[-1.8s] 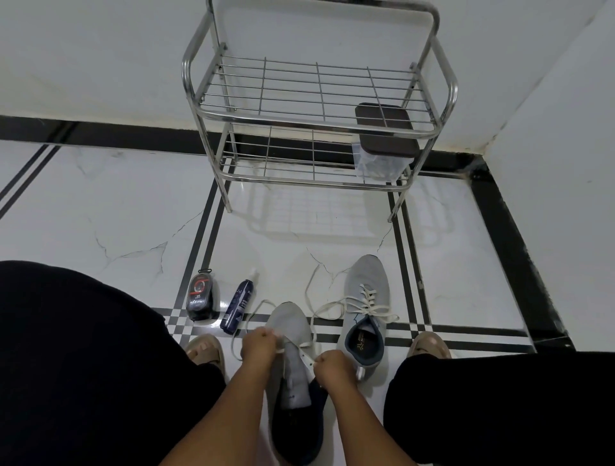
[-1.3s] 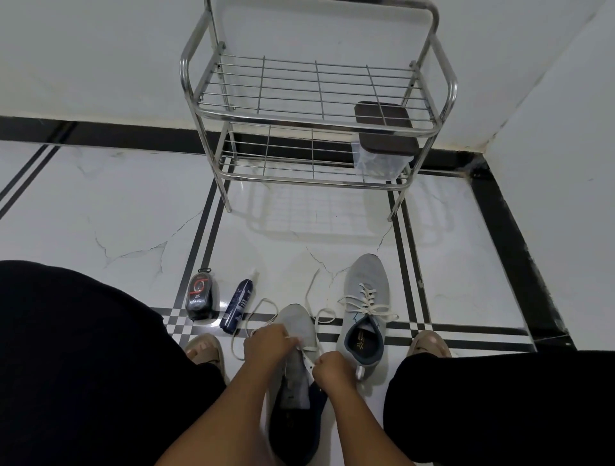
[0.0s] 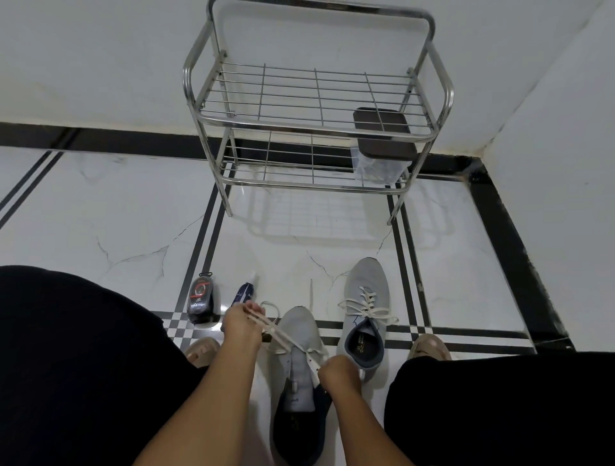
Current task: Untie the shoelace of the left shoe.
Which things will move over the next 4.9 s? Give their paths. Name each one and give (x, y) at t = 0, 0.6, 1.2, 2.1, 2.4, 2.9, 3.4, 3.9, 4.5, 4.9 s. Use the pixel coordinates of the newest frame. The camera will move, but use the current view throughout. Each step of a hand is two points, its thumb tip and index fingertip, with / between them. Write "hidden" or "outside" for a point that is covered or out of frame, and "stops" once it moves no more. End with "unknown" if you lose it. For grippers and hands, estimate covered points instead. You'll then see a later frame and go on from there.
white shoelace: (281, 336) (297, 351) (282, 344) (285, 345) (274, 338) (261, 339) (270, 343) (256, 341) (259, 344) (293, 346)
left hand: (246, 308)/(247, 304) (287, 351)/(287, 353) (272, 302)/(270, 313) (281, 331)/(287, 336) (246, 304)/(254, 307) (292, 350)/(288, 356) (291, 358)/(296, 356) (299, 365)/(280, 365) (281, 367)/(279, 373) (274, 372)/(271, 371)
right hand: (328, 373)/(327, 371) (321, 373)/(323, 372) (325, 371)/(327, 367) (327, 369)/(326, 367) (326, 369)/(326, 368) (324, 374)/(325, 371) (329, 374)/(330, 371) (312, 355)/(309, 357) (302, 358)/(292, 359) (338, 306)/(331, 304)

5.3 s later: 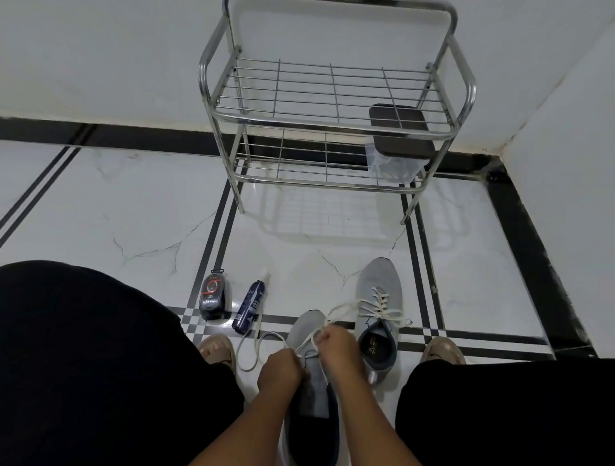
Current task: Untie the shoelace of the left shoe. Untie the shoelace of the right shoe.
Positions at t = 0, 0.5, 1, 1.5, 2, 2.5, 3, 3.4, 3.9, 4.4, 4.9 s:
grey sneaker: (311, 389) (311, 391) (312, 392) (309, 392) (310, 392) (311, 394) (309, 399) (309, 399) (309, 399) (311, 381) (308, 377)
white shoelace: (307, 339) (304, 343) (328, 324) (309, 340) (318, 337) (320, 339) (345, 290) (360, 271) (330, 274) (409, 278) (450, 311)
left hand: (305, 371)/(298, 368) (295, 367)/(298, 368) (292, 363)/(295, 365) (293, 365)/(295, 364) (287, 364)/(287, 364) (327, 328)/(315, 328) (354, 305)/(350, 283) (316, 249)/(319, 260) (261, 249)/(270, 252) (317, 345)/(318, 343) (313, 366)/(285, 365)
right hand: (326, 337)/(320, 342) (316, 349)/(314, 342) (358, 274)/(349, 276) (313, 353)/(313, 350) (335, 330)/(329, 322) (308, 312)/(315, 321) (343, 257)/(338, 271) (438, 279)/(432, 277) (359, 278)/(352, 284) (400, 281)/(403, 278) (424, 312)/(424, 305)

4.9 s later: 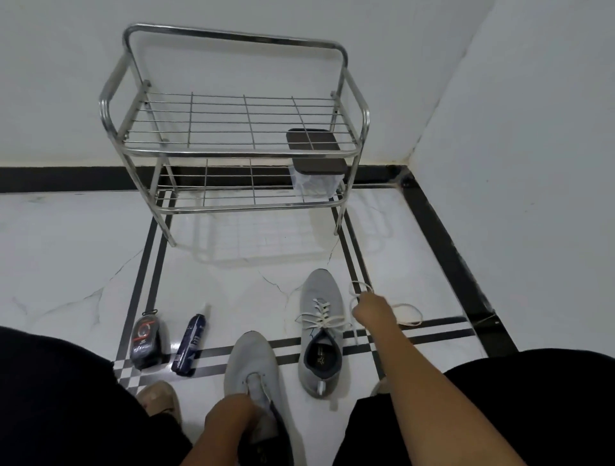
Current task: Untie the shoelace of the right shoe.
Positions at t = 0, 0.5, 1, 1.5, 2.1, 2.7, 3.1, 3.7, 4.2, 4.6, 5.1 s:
grey sneaker: (258, 402) (244, 349) (235, 357) stops
grey sneaker: (321, 332) (302, 353) (285, 374) (287, 373) (293, 377) (293, 377) (294, 376) (293, 371) stops
white shoelace: (321, 317) (321, 317) (280, 362) (286, 356) (291, 358) (293, 356) (294, 357) (294, 357) (294, 357) (287, 346) (297, 351)
left hand: (263, 390)/(236, 396) (224, 360)/(227, 361) (273, 384)/(273, 381) (267, 391)/(267, 387) (286, 386)/(289, 382) (227, 343)/(239, 348) (275, 359)/(275, 361) (277, 389)/(273, 389) (274, 378)/(271, 383) (293, 370)/(295, 351) (281, 344)/(271, 361)
right hand: (360, 312)/(359, 306) (321, 379)/(320, 371) (290, 353)/(306, 363) (329, 296)/(323, 300) (292, 383)/(291, 380) (332, 335)/(324, 343) (308, 382)/(316, 382) (326, 383)/(321, 387) (322, 383)/(316, 390) (314, 381)/(310, 385) (320, 380)/(317, 386)

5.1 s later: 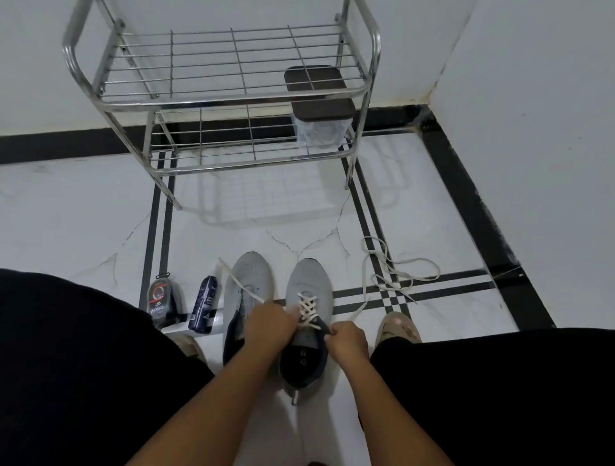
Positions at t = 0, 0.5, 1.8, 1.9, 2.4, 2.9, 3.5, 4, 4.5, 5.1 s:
grey sneaker: (307, 328) (307, 332) (307, 339) (308, 338) (307, 338) (303, 338) (309, 339) stops
left hand: (290, 304)/(281, 320) (314, 323)/(309, 322) (282, 343)/(282, 346) (282, 343)/(281, 348) (290, 344)/(288, 346) (275, 337)/(274, 337) (285, 342)/(282, 345) (285, 339)/(283, 339) (282, 342)/(281, 341) (285, 340)/(284, 336)
right hand: (331, 337)/(328, 343) (330, 341)/(328, 346) (306, 335)/(303, 324) (306, 335)/(303, 324) (306, 328)/(303, 332) (322, 322)/(321, 333) (301, 333)/(306, 328) (300, 329)/(312, 324) (350, 310)/(365, 307) (334, 313)/(330, 316)

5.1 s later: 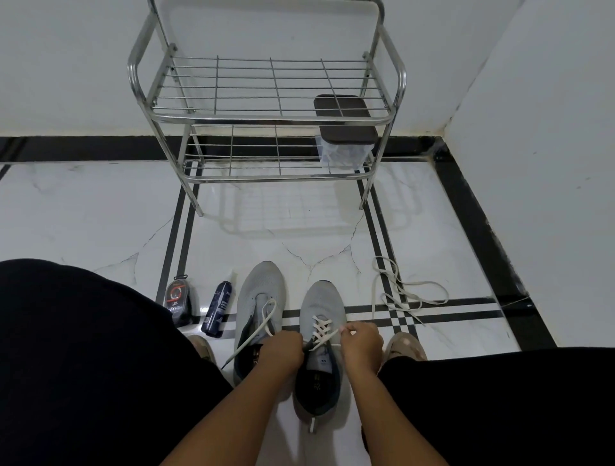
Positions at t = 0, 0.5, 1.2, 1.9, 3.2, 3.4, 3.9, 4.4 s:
white shoelace: (321, 332) (316, 335) (307, 332) (312, 327) (318, 335) (318, 335) (325, 337) (323, 339)
left hand: (296, 349)/(294, 345) (296, 353)/(292, 349) (318, 351)/(315, 350) (315, 331)/(314, 332) (319, 353)/(302, 343) (303, 349)/(304, 349) stops
right hand: (346, 327)/(341, 329) (322, 351)/(332, 356) (336, 353)/(329, 358) (333, 350)/(328, 355) (337, 361)/(341, 358) (341, 353)/(342, 347) (365, 314)/(350, 336) (394, 322)/(385, 318)

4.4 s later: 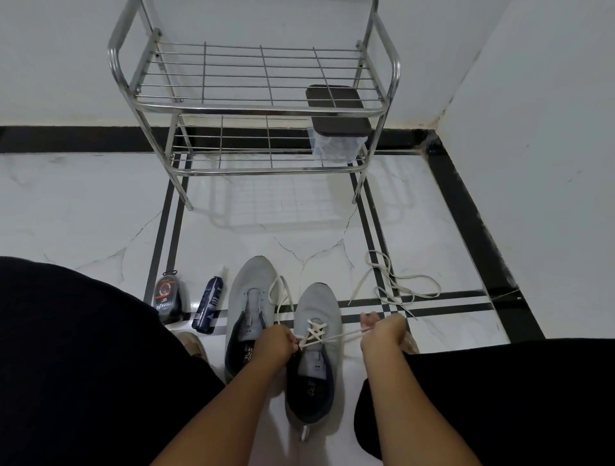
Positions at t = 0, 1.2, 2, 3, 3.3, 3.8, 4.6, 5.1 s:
grey sneaker: (314, 356) (309, 368) (309, 367) (310, 361) (309, 362) stops
white shoelace: (316, 334) (296, 327) (306, 332) (297, 326) (306, 320) (308, 319) (302, 330) (307, 337)
left hand: (294, 344)/(295, 343) (308, 347)/(310, 332) (314, 348)/(311, 338) (271, 298)/(279, 296) (310, 341)/(311, 328) (310, 338)/(311, 330) (301, 345)/(294, 345) (290, 350)/(287, 349)
right hand: (386, 317)/(378, 312) (329, 358)/(329, 362) (329, 357)/(333, 359) (332, 355)/(333, 358) (331, 356)/(332, 357) (325, 354)/(330, 356) (330, 370)/(334, 365) (336, 316)/(327, 333)

